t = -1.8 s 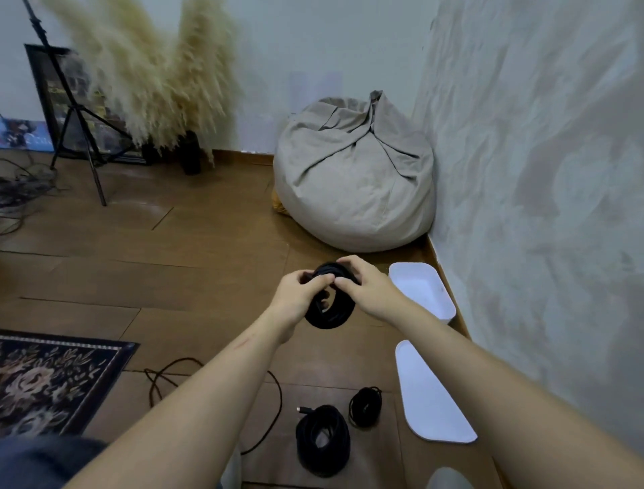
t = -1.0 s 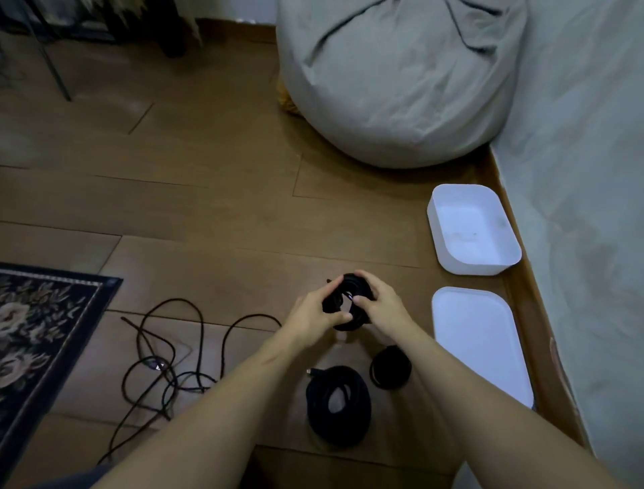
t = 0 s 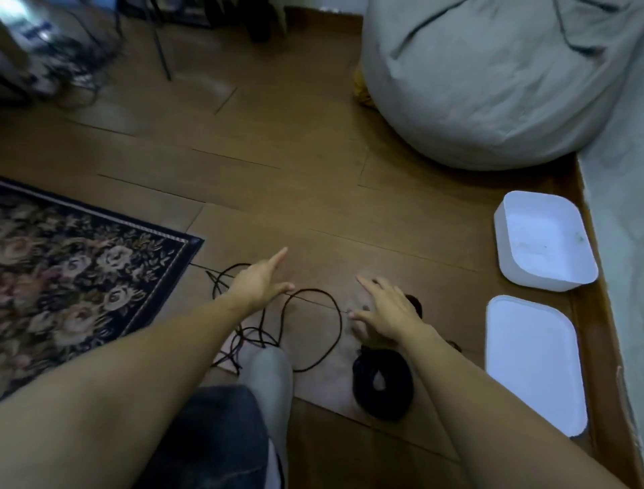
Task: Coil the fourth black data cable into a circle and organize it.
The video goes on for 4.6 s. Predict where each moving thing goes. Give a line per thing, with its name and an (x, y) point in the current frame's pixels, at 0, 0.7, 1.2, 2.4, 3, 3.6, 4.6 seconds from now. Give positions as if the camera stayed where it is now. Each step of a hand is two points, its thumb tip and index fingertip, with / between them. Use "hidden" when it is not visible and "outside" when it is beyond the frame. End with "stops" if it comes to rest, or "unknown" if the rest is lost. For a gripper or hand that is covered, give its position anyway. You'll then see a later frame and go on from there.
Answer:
long loose black cable: (264, 333) (236, 320) (261, 290) outside hidden outside hidden
left hand: (296, 286)/(283, 247) (235, 342)/(229, 317) (259, 301)/(265, 291) outside outside outside outside/(519, 40)
right hand: (347, 314)/(358, 273) (256, 330)/(254, 313) (276, 296)/(278, 295) outside outside outside/(617, 12) outside

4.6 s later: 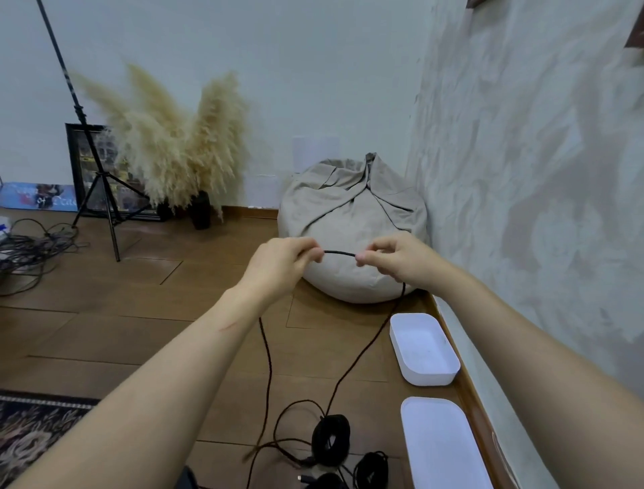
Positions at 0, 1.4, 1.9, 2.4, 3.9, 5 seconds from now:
long loose black cable: (340, 253) (334, 234) (326, 236) (354, 263) (336, 249) (355, 266)
left hand: (319, 249)/(319, 263) (306, 226)/(301, 241) (251, 221)/(255, 226) (344, 262)/(345, 266) (331, 236)/(319, 223) (356, 273)/(357, 261)
right hand: (357, 252)/(359, 266) (362, 242)/(366, 259) (388, 250)/(393, 264) (359, 262)/(361, 276) stops

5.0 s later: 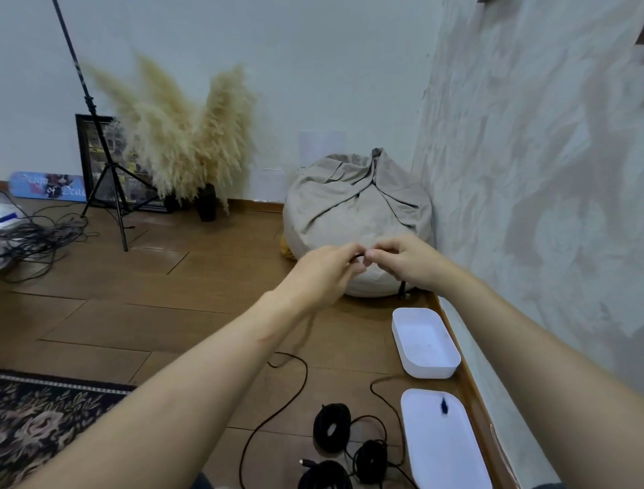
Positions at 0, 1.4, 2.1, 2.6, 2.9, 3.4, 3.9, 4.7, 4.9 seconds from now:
long loose black cable: (360, 256) (353, 263) (357, 255) (358, 251) (358, 255) (366, 242) (357, 244) (357, 251) (359, 241)
left hand: (361, 263)/(362, 252) (338, 258)/(330, 275) (315, 252)/(305, 265) (336, 254)/(325, 269) (325, 255)/(305, 272) (348, 237)/(337, 255) (347, 246)/(335, 262) (350, 248)/(334, 265) (321, 238)/(306, 255)
right hand: (367, 253)/(367, 269) (372, 267)/(368, 266) (402, 258)/(400, 262) (372, 258)/(372, 255) (391, 248)/(391, 260) (372, 251)/(369, 248) (367, 241)/(369, 248) (361, 255)/(359, 257) (399, 239)/(395, 246)

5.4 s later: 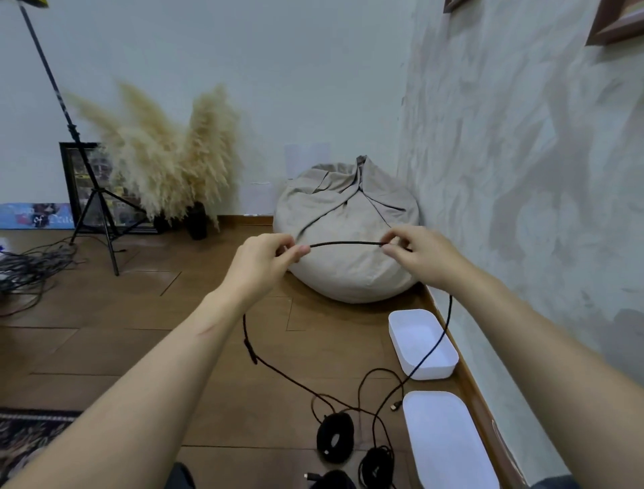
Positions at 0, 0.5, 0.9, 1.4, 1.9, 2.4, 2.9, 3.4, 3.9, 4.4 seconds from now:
long loose black cable: (345, 242) (337, 257) (336, 235) (338, 255) (337, 265) (396, 352) (338, 272) (340, 265) (341, 250) (342, 261)
left hand: (308, 244)/(294, 264) (316, 255)/(304, 272) (321, 250)/(301, 268) (313, 259)/(297, 275) (318, 268)/(294, 282) (331, 269)/(311, 285) (316, 278)/(313, 281) (315, 274)/(310, 277) (300, 268)/(296, 277) (320, 273)/(309, 283)
right hand: (380, 244)/(379, 246) (354, 262)/(355, 267) (352, 257)/(355, 257) (346, 271)/(346, 255) (357, 258)/(356, 269) (324, 274)/(324, 275) (361, 265)/(358, 275) (358, 274)/(358, 281) (360, 285)/(362, 279) (339, 279)/(344, 289)

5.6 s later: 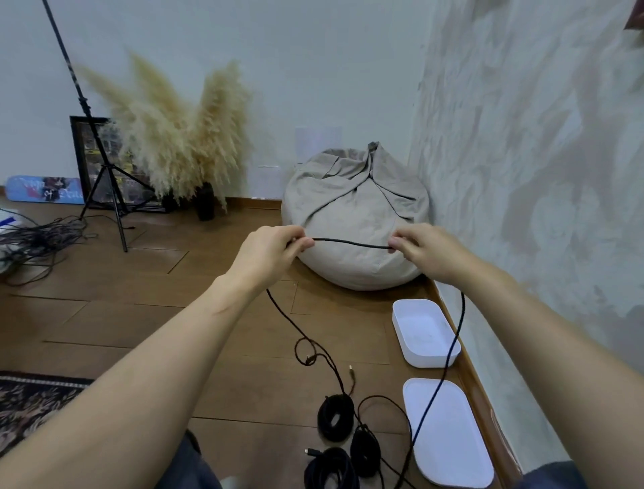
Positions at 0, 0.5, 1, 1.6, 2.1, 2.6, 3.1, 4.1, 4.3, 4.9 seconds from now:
long loose black cable: (350, 242) (347, 244) (351, 251) (351, 248) (348, 240) (355, 245) (434, 348) (441, 354) stops
left hand: (311, 237)/(300, 251) (316, 244)/(304, 257) (336, 251)/(324, 264) (320, 246)/(306, 261) (320, 239)/(311, 252) (335, 244)/(331, 258) (348, 253)/(341, 265) (336, 252)/(334, 265) (341, 253)/(341, 266) (330, 253)/(334, 268)
right hand: (389, 240)/(391, 252) (376, 263)/(379, 261) (361, 259)/(363, 263) (379, 252)/(378, 261) (378, 237)/(374, 243) (371, 248)/(370, 247) (359, 254)/(356, 254) (375, 243)/(373, 247) (360, 249)/(359, 252) (370, 247)/(371, 250)

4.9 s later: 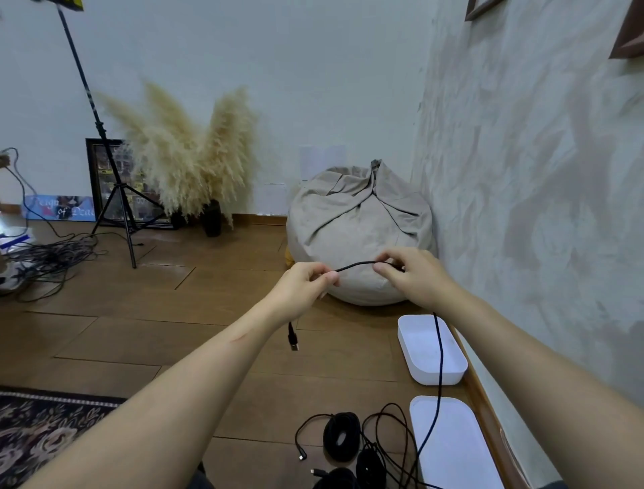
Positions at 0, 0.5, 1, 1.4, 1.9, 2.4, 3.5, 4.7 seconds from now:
long loose black cable: (441, 373) (416, 372) (406, 366) (410, 375) (416, 372) (425, 375) (418, 378) (408, 372)
left hand: (334, 270)/(339, 284) (346, 274)/(352, 289) (346, 275)/(354, 281) (349, 273)/(355, 274) (360, 250)/(370, 244) (343, 261)/(353, 261) (347, 260)/(359, 269) (362, 258)/(373, 254)
right hand: (374, 264)/(374, 266) (360, 263)/(358, 265) (366, 248)/(363, 253) (374, 240)/(370, 241) (364, 258)/(357, 267) (344, 274)/(341, 283) (362, 260)/(355, 267) (369, 235)/(360, 237)

